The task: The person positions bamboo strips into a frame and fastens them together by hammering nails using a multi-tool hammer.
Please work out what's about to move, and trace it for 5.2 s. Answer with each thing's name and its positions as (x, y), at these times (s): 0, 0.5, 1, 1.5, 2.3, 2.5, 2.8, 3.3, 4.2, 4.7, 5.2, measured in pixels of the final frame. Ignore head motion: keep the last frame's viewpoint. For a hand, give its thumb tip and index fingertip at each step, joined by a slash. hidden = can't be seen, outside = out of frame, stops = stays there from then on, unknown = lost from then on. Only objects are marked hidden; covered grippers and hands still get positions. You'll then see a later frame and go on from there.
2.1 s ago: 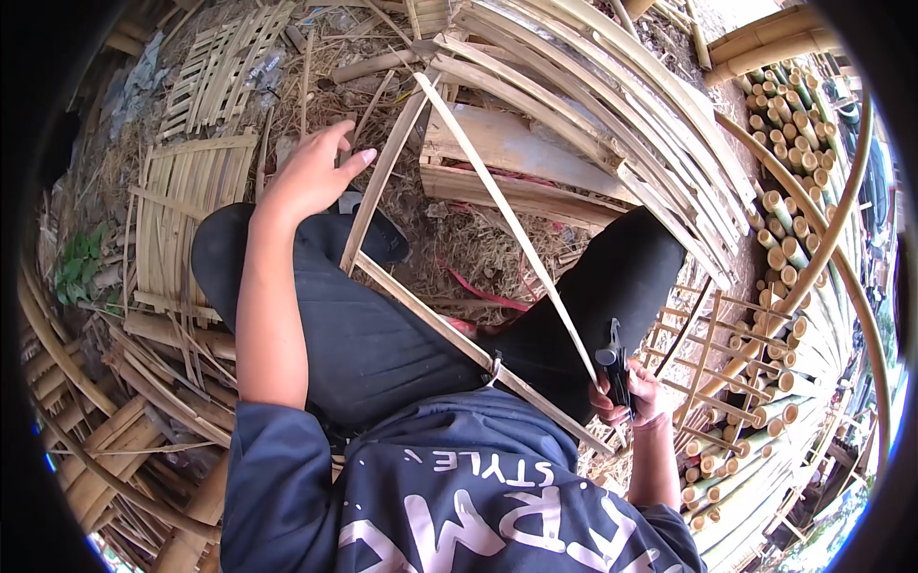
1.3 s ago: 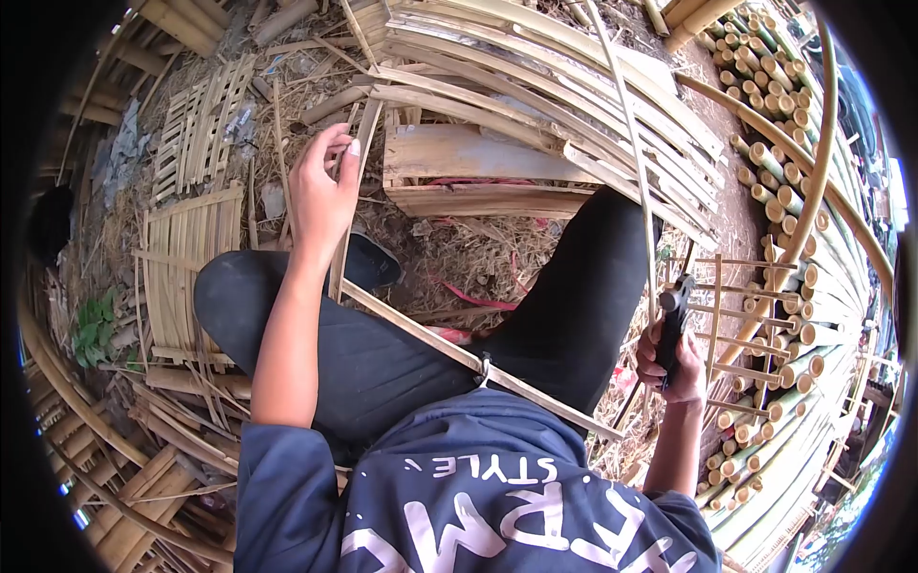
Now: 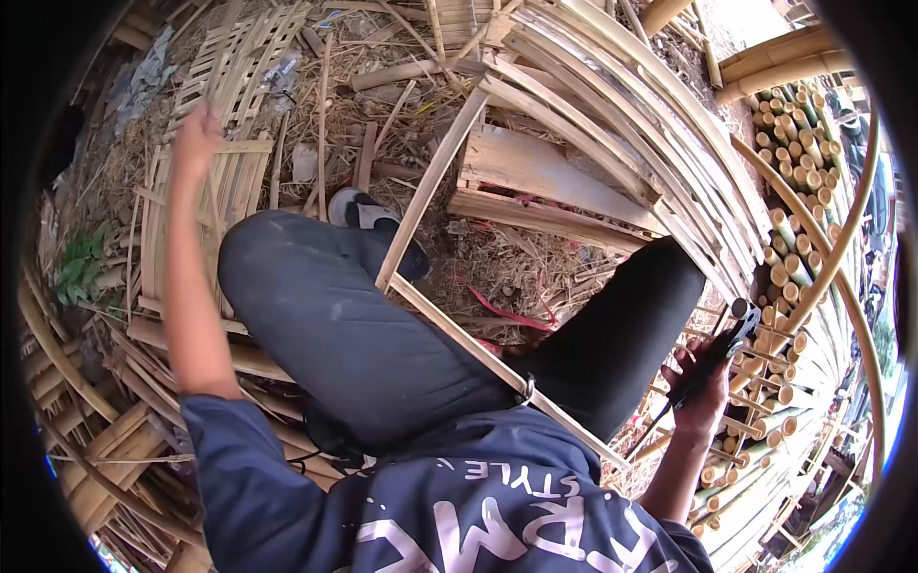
black multi-tool hammer: (713, 355) (697, 354) (702, 371) (672, 371) (639, 361) (637, 360) (638, 362) (637, 363) (636, 366) (632, 364) (632, 349)
slatted bamboo frame: (610, 158) (610, 158) (610, 158) (610, 158) (616, 177) (616, 178) (613, 180) (612, 180) (619, 181) (617, 182) (627, 187)
left hand: (207, 103)/(208, 106) (314, 254)/(308, 253) (292, 223)/(288, 222) (301, 130)/(307, 109) (482, 128)/(447, 115) (483, 130)/(452, 113) (482, 129)/(454, 126) (481, 130)/(465, 136) stops
right hand: (727, 365)/(707, 338) (708, 361)/(686, 343) (708, 382)/(690, 359) (676, 384)/(658, 370) (634, 373)/(624, 374) (633, 372)/(622, 372) (633, 372)/(621, 370) (634, 373)/(623, 376) (630, 376)/(622, 378) (628, 376)/(620, 377) (628, 364)/(618, 360)

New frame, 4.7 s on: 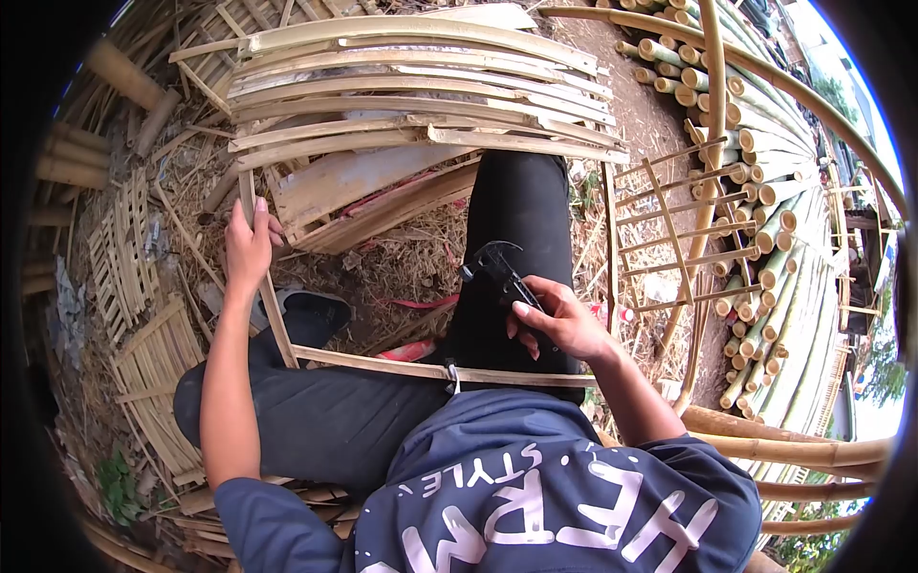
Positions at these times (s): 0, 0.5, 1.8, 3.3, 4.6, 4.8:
black multi-tool hammer: (514, 289) (496, 278) (225, 142) (217, 161) (233, 143) (232, 145)
slatted bamboo frame: (427, 132) (440, 128) (454, 65) (455, 85) (459, 58) (458, 59)
left hand: (263, 198)/(266, 210) (264, 202)/(265, 208) (258, 204)/(244, 197) (261, 203)/(253, 205) (261, 205)/(246, 199) (260, 205)/(245, 199)
right hand: (515, 304)/(513, 309) (497, 296)/(494, 296) (260, 135)/(238, 119) (255, 147)/(217, 133) (267, 139)/(229, 119) (265, 143)/(229, 121)

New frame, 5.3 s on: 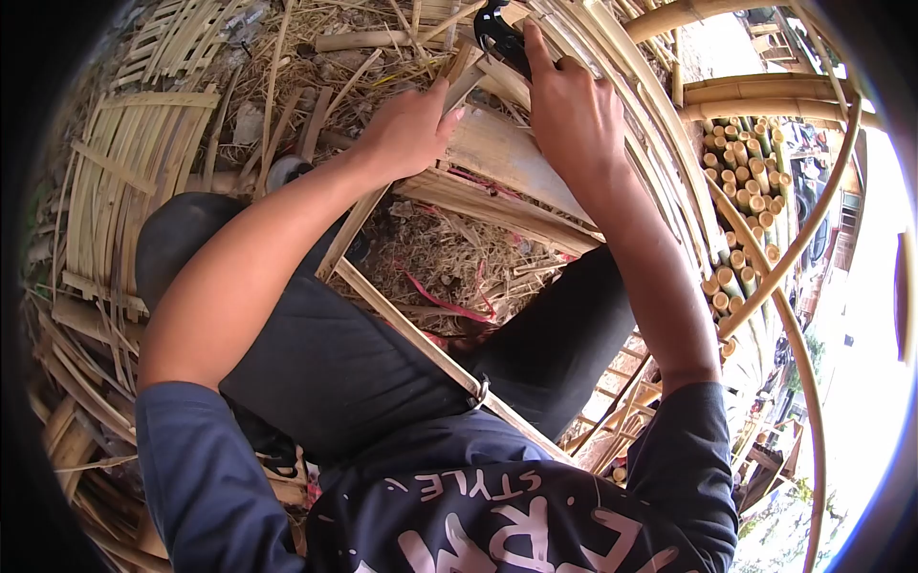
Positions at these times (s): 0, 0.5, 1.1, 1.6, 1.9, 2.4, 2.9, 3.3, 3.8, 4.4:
right hand: (553, 94)/(541, 29) (554, 88)/(518, 25) (520, 81)/(515, 32) (511, 67)/(544, 65) (515, 66)/(546, 64) (517, 61)/(544, 60) (510, 72)/(545, 68) (509, 66)/(543, 68) (509, 65)/(542, 66) (503, 69)/(536, 65)

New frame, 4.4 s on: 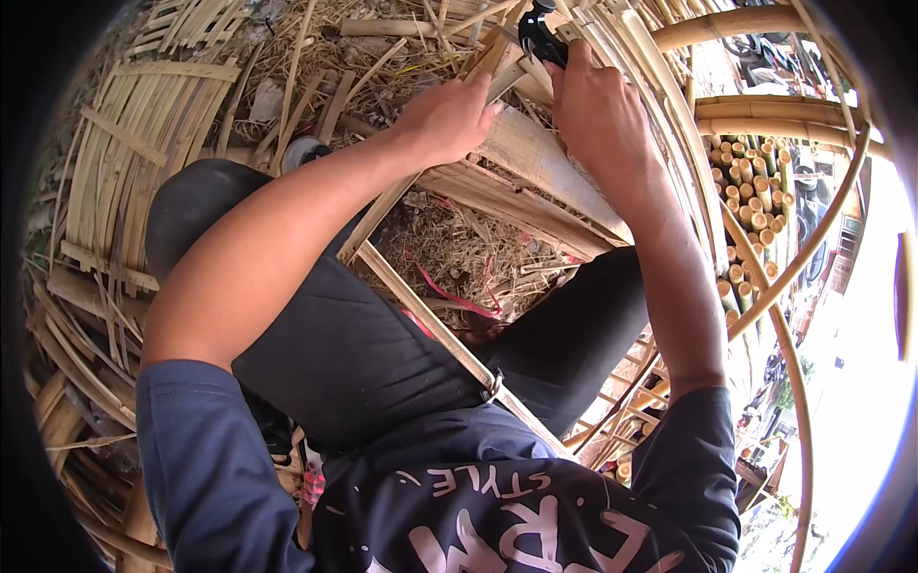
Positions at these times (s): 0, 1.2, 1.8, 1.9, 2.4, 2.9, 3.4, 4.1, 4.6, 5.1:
black multi-tool hammer: (548, 46) (558, 53) (566, 57) (568, 58) (570, 64) (572, 64) (573, 59) (566, 59) (588, 62) (578, 63)
slatted bamboo frame: (677, 160) (624, 186) (632, 190) (636, 191) (636, 195) (644, 197) (641, 190) stops
right hand: (550, 70)/(580, 71) (565, 73)/(591, 85) (573, 75)/(601, 84) (574, 74)/(601, 84) (579, 82)/(600, 87) (581, 78)/(599, 83) (584, 72)/(594, 51) (591, 81)/(589, 44) (602, 71)/(606, 63) (593, 80)/(598, 49)

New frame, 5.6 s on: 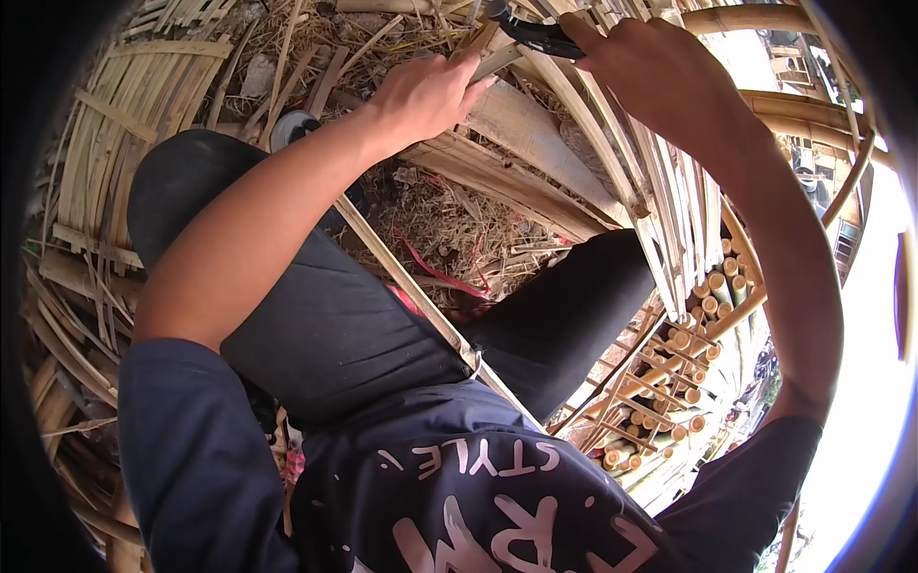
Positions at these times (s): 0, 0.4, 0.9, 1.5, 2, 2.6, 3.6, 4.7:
black multi-tool hammer: (548, 37) (587, 37) (551, 34) (553, 40) (573, 43) (596, 45) (564, 37) (577, 18)
left hand: (483, 80)/(469, 65) (489, 76)/(474, 58) (485, 80)/(469, 66) (489, 77)/(479, 54) (489, 76)/(476, 53) (495, 76)/(479, 56) (503, 63)/(469, 98) (514, 54)/(473, 82)
right hand: (580, 59)/(567, 21) (601, 45)/(606, 39) (600, 55)/(608, 50) (620, 67)/(619, 56) (623, 73)/(627, 72) (608, 54)/(613, 47) (580, 46)/(596, 72) (597, 32)/(635, 62)

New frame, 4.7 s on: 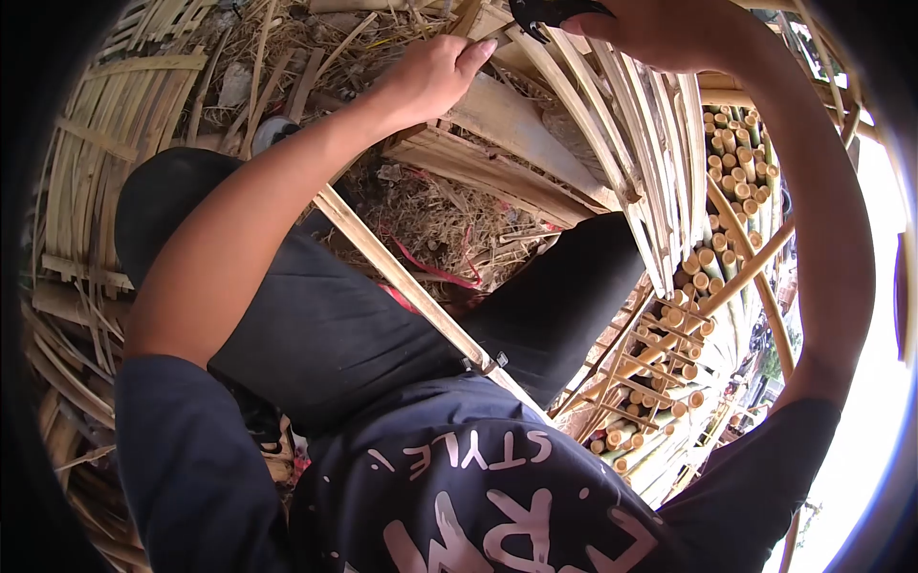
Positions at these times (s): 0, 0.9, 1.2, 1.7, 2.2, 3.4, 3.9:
black multi-tool hammer: (559, 10) (586, 17) (545, 25) (541, 21) (612, 25) (688, 58) (737, 203)
slatted bamboo frame: (625, 146) (637, 146) (631, 145) (629, 147) (630, 140) (656, 127) (684, 124)
left hand: (494, 47)/(454, 77) (508, 41)/(462, 72) (504, 44)/(456, 77) (507, 41)/(460, 78) (511, 42)/(461, 74) (538, 33)/(498, 52) (557, 113)/(519, 100)
right hand: (580, 23)/(619, 52) (616, 35)/(611, 41) (611, 45)/(613, 36) (617, 38)/(617, 27) (626, 26)/(622, 26) (709, 110)/(703, 39) (729, 234)/(755, 166)

